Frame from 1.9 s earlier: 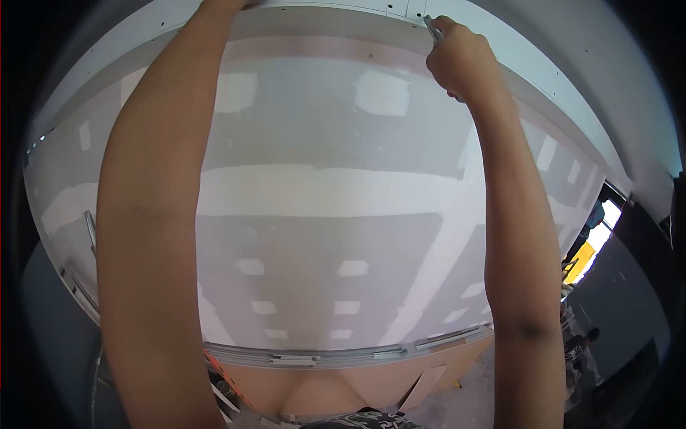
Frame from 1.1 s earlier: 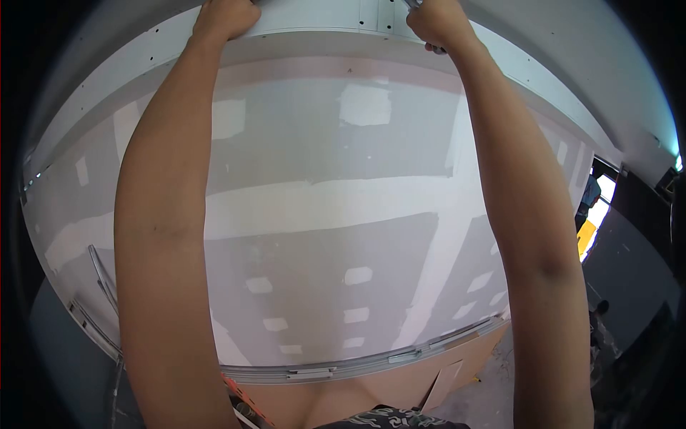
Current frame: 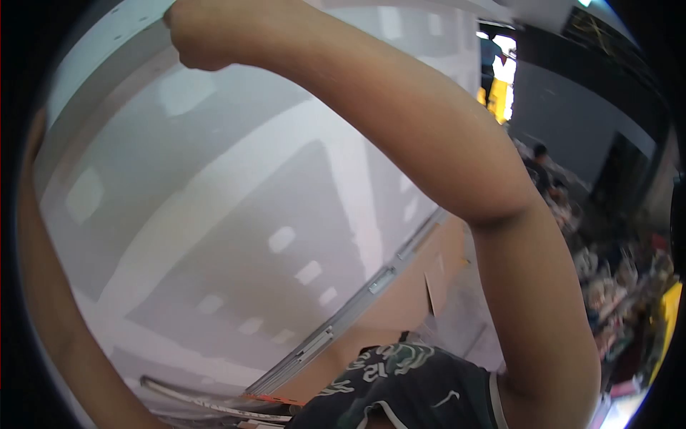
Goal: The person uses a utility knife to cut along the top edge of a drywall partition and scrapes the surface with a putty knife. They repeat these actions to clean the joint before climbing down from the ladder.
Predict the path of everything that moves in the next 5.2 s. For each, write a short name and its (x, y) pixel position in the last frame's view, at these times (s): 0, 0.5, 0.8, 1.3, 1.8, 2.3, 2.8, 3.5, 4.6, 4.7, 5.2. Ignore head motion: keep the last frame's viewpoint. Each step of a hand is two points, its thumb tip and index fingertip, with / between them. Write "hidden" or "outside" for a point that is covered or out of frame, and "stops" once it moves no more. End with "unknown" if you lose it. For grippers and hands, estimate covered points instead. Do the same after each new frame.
silver utility knife: (167, 18) (469, 278) (405, 231) (170, 4) (176, 30) (176, 38) (180, 42) (146, 35) (201, 32) (197, 31) (178, 29)
right hand: (210, 29)/(210, 25) (471, 271)/(472, 261) (409, 237)/(413, 241) (166, 2)/outside (141, 18)/(140, 13) (141, 21)/(143, 15) (143, 26)/(141, 21) (146, 37)/(141, 31) (149, 26)/(148, 20) (149, 33)/(149, 28) (150, 46)/(146, 36)

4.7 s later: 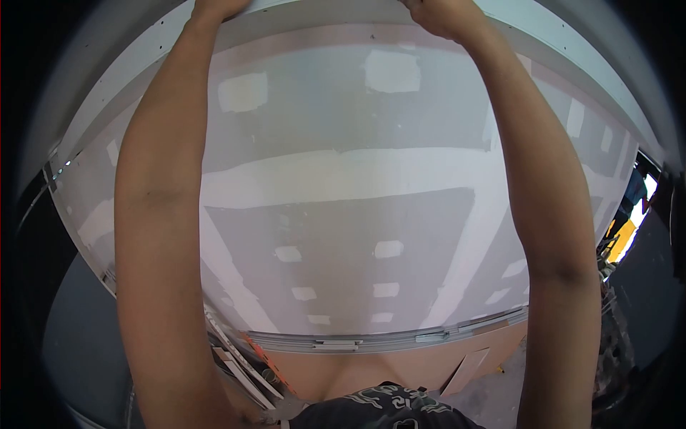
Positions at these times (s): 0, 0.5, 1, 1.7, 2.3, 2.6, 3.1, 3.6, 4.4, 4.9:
silver utility knife: (463, 29) (441, 10) outside outside outside outside (449, 11) outside outside outside
right hand: outside (401, 6)/outside outside outside outside outside outside outside outside outside

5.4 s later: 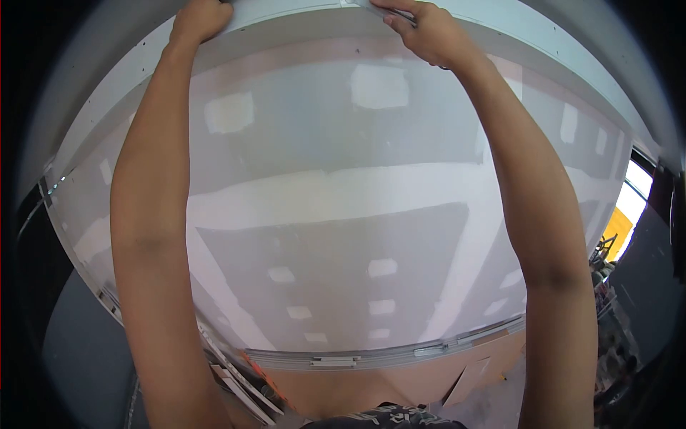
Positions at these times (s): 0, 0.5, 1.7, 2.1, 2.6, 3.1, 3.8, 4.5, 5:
silver utility knife: (403, 16) (435, 5) (433, 6) (435, 7) (444, 9) outside outside outside outside
putty knife with black and yellow handle: (226, 2) outside outside outside outside outside outside outside outside
left hand: (217, 6)/(217, 2) (219, 6)/outside stops
right hand: (391, 13)/(385, 1) outside outside outside outside outside outside outside outside

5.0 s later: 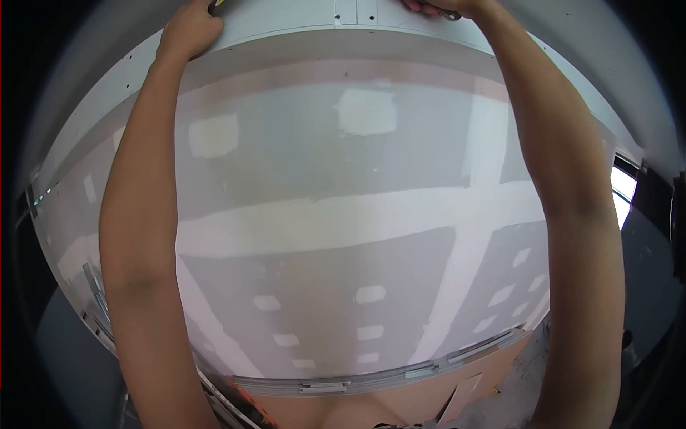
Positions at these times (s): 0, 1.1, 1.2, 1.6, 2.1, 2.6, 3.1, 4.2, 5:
silver utility knife: (442, 11) (430, 30) (437, 31) (435, 31) (400, 15) outside (370, 195) (418, 11) (419, 26)
right hand: outside outside outside outside outside outside (366, 208)/(375, 198) (396, 7)/outside (397, 21)/(394, 10)

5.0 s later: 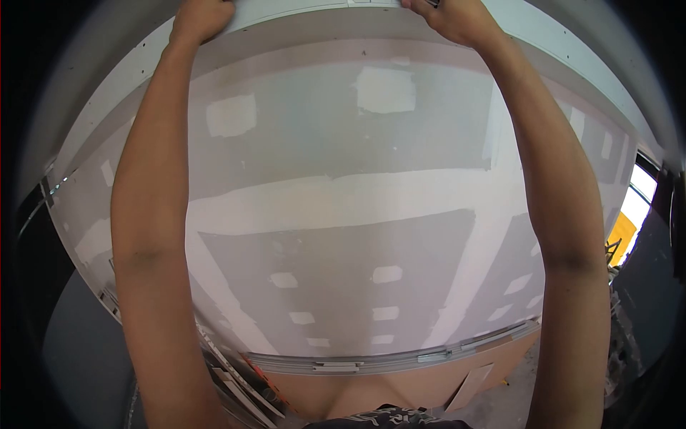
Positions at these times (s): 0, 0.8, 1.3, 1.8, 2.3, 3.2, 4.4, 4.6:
silver utility knife: (432, 4) (412, 6) outside outside outside outside outside outside
right hand: outside (411, 9)/outside outside outside stops

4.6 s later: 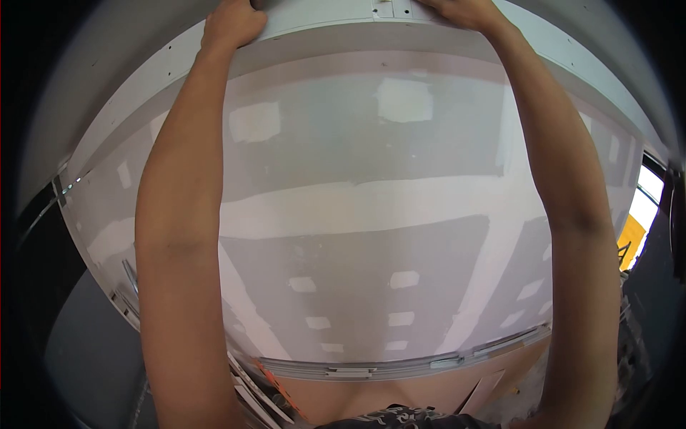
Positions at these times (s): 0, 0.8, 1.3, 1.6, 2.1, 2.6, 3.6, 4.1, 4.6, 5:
silver utility knife: outside outside outside outside (418, 3) outside outside outside (448, 9) (436, 3)
putty knife with black and yellow handle: (258, 3) outside outside outside (257, 6) outside (258, 4) (258, 5) hidden hidden
right hand: outside (426, 6)/outside (425, 1)/outside (419, 3)/outside (424, 10)/outside (423, 5)/outside (434, 7)/outside outside (431, 10)/outside (436, 10)/outside

